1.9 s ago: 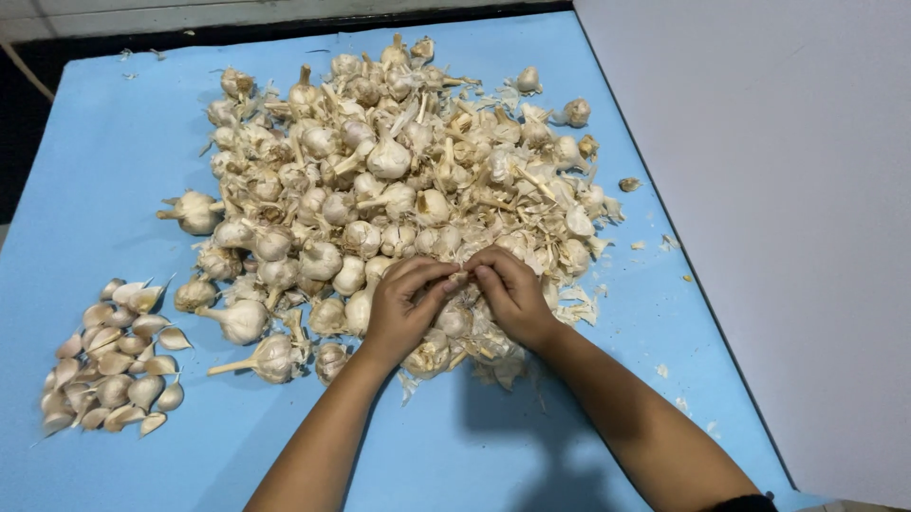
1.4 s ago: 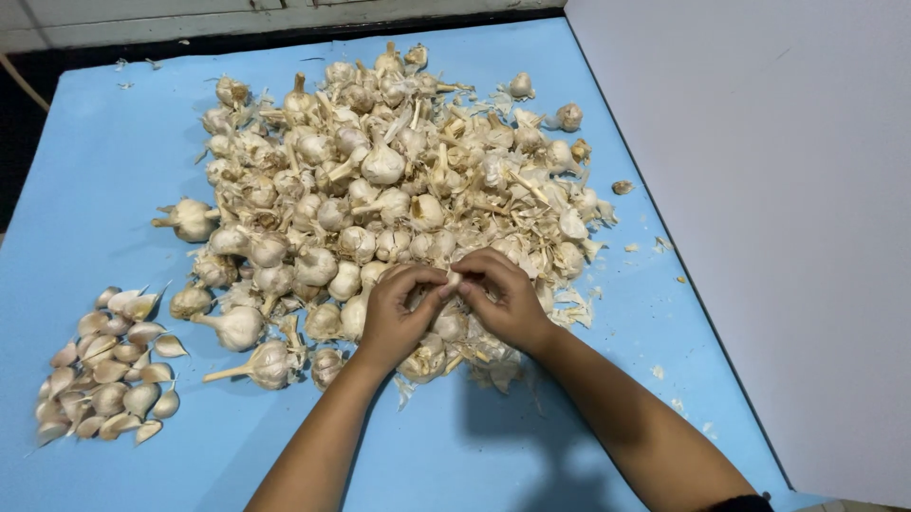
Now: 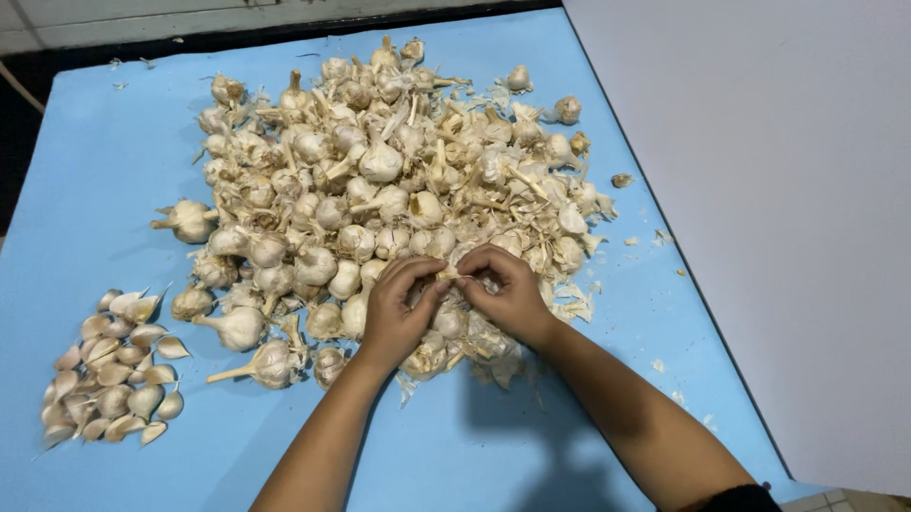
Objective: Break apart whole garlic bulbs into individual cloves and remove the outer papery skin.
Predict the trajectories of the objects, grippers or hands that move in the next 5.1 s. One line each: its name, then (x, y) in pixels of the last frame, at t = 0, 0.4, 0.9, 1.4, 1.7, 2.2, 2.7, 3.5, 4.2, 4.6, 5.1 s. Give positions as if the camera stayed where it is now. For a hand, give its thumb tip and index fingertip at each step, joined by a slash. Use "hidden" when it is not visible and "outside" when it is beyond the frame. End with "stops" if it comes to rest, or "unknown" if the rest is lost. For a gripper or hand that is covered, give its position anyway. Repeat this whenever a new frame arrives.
small garlic clove: (446, 276) (447, 273) (457, 260) (457, 259) (459, 263) (457, 267) (461, 270) (461, 266) stops
left hand: (448, 281)/(447, 266) (444, 283)/(438, 267) (460, 271)/(452, 252) (460, 271)/(460, 248) (463, 273)/(457, 254) (462, 275)/(457, 259) (462, 276)/(461, 263) (459, 273)/(463, 256) (461, 272)/(463, 254) (462, 274)/(467, 255) (461, 275)/(457, 243)
right hand: (454, 281)/(459, 274) (459, 282)/(466, 276) (459, 270)/(462, 247) (461, 265)/(458, 248) (464, 268)/(458, 248) (459, 271)/(462, 262) (468, 259)/(467, 264) (468, 266)/(462, 262) stops

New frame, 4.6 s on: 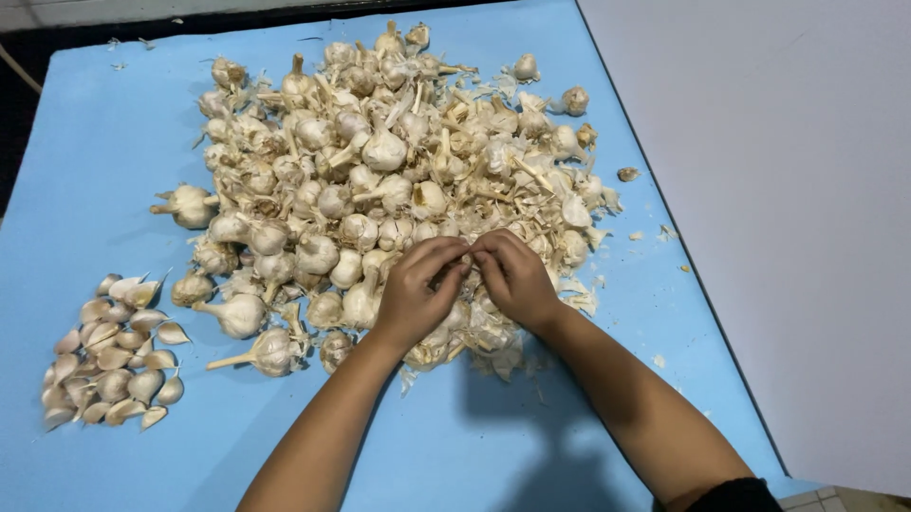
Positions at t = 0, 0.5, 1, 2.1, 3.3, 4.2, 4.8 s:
small garlic clove: (467, 259) (463, 255) (460, 259) (461, 258) (465, 260) (452, 245) (442, 238)
left hand: (465, 267)/(470, 248) (464, 267)/(460, 236) (460, 268)/(458, 233) (462, 266)/(463, 251) (464, 269)/(464, 257) (449, 253)/(450, 235) (439, 248)/(434, 229)
right hand: (477, 251)/(470, 249) (470, 253)/(464, 249) (467, 257)/(461, 250) (467, 258)/(467, 253) (473, 259)/(472, 257) (477, 258)/(480, 258) (491, 245)/(491, 247)

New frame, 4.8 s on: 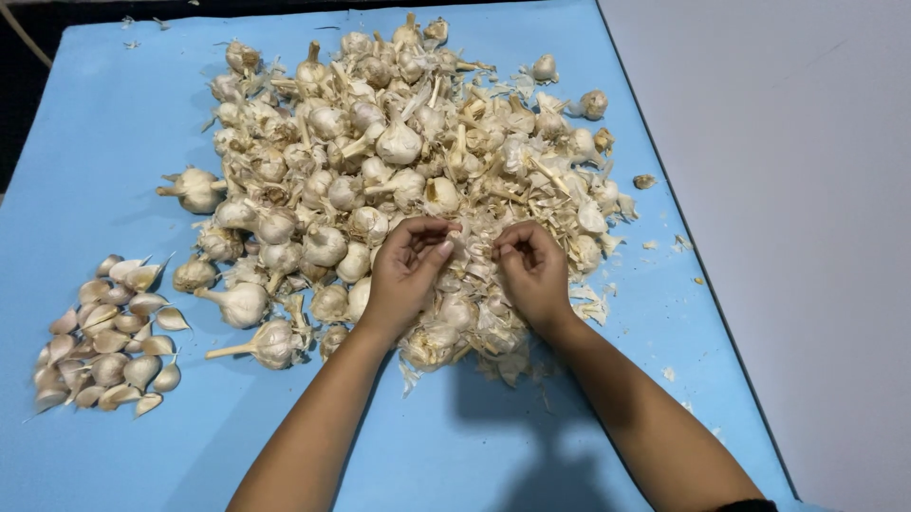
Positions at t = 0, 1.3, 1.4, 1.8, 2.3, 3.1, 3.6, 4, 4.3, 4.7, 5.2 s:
small garlic clove: (453, 236) (476, 254) (476, 254) (475, 255) (479, 257) (474, 255) (454, 237) (440, 231) (455, 242) (475, 254) (475, 258)
left hand: (449, 247)/(445, 227) (470, 264)/(475, 247) (470, 265)/(475, 248) (471, 266)/(476, 248) (468, 267)/(478, 252) (472, 263)/(476, 246) (452, 248)/(461, 232) (434, 240)/(440, 221) (459, 249)/(458, 230) (472, 264)/(477, 247) (473, 267)/(478, 249)
right hand: (502, 246)/(502, 249) (480, 256)/(476, 252) (479, 256)/(475, 254) (480, 258)/(476, 255) (482, 257)/(479, 257) (487, 258)/(484, 261) (505, 243)/(499, 244) (527, 225)/(524, 224) (502, 245)/(491, 235) (479, 258)/(477, 248) (484, 254)/(480, 251)

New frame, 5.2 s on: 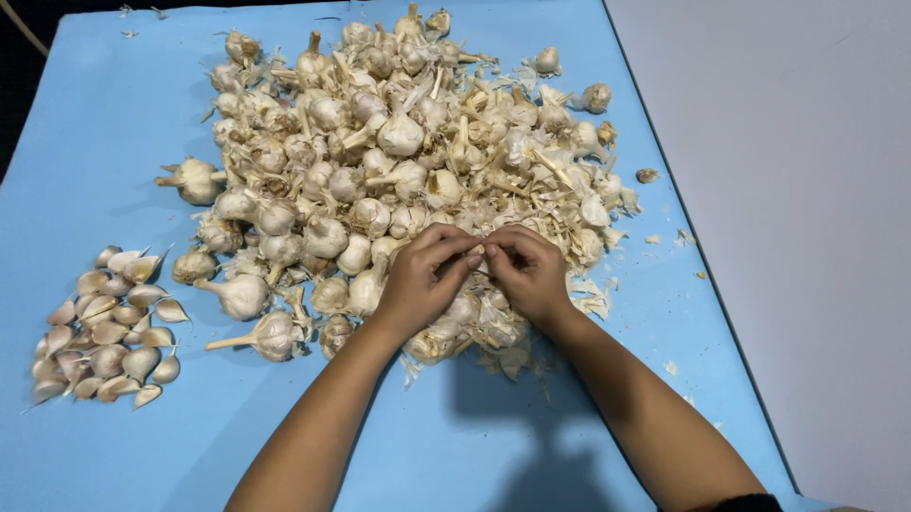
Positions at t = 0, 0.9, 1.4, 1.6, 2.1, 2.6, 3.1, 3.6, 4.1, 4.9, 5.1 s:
small garlic clove: (478, 250) (478, 250) (474, 245) (475, 251) (475, 247) (478, 248) (481, 254) (477, 249) (452, 229) (458, 236) (467, 242)
left hand: (476, 260)/(481, 242) (476, 259)/(482, 242) (471, 251)/(477, 231) (479, 264)/(480, 237) (476, 261)/(474, 241) (478, 260)/(478, 242) (479, 263)/(482, 246) (477, 259)/(476, 240) (450, 238)/(454, 218) (459, 248)/(449, 232) (473, 260)/(456, 246)

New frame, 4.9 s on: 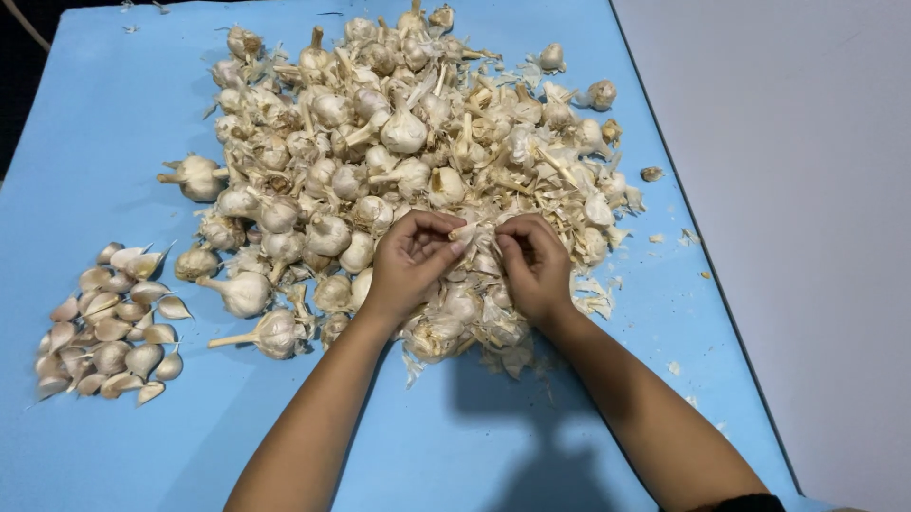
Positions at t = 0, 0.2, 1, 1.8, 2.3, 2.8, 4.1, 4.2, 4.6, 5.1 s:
small garlic clove: (461, 235) (470, 240) (468, 238) (479, 248) (486, 246) (488, 243) (494, 252) (495, 251) (489, 259) (194, 238)
left hand: (462, 246)/(451, 230) (476, 258)/(459, 244) (471, 260)/(473, 231) (479, 258)/(479, 238) (489, 262)/(480, 242) (477, 253)/(479, 248) (475, 255)/(479, 255) (477, 258)/(481, 257) (489, 270)/(490, 251) (201, 248)/(193, 231)
right hand: (502, 234)/(498, 231) (487, 245)/(486, 240) (480, 253)/(485, 219) (482, 260)/(483, 242) (495, 250)/(486, 236) (502, 246)/(495, 226) (492, 262)/(494, 242) (494, 254)/(501, 234) (501, 238)/(491, 237) (503, 237)/(491, 241)

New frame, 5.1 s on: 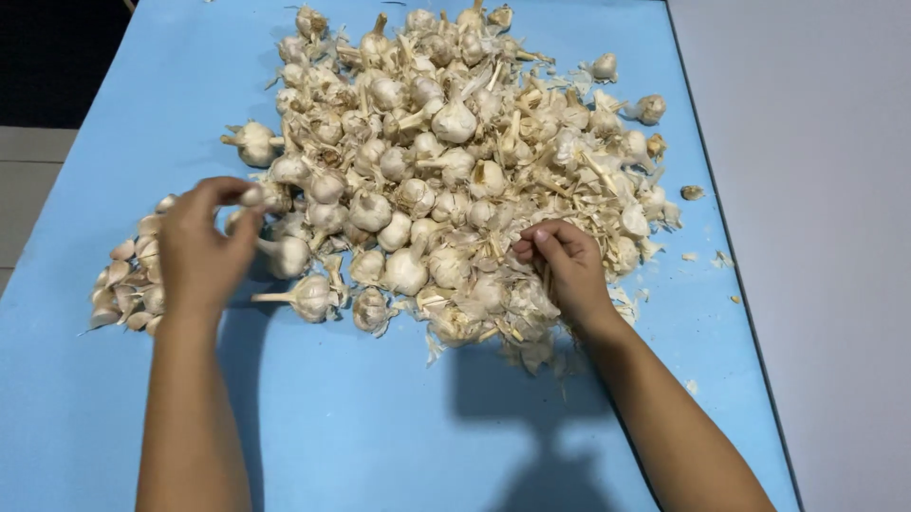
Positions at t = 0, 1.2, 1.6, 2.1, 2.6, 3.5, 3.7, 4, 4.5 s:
small garlic clove: (252, 196) hidden (133, 232) stops
scrap of papery garlic skin: hidden hidden hidden hidden hidden (514, 239) (505, 246) (551, 231) (589, 179)
left hand: (255, 208)/(250, 191) (130, 199)/(106, 181) (506, 338)/(497, 293) (508, 343)/(496, 297) (489, 249)/(495, 237) (505, 260)/(497, 243) (504, 257)/(497, 239) (506, 259)/(499, 212) (504, 260)/(498, 223)
right hand: (538, 234)/(525, 237) (548, 248)/(531, 240) (556, 279)/(553, 269) (545, 252)/(539, 236) (533, 238)/(520, 228) (528, 234)/(525, 222) (511, 249)/(507, 242) (542, 221)/(542, 209) (587, 205)/(591, 191)

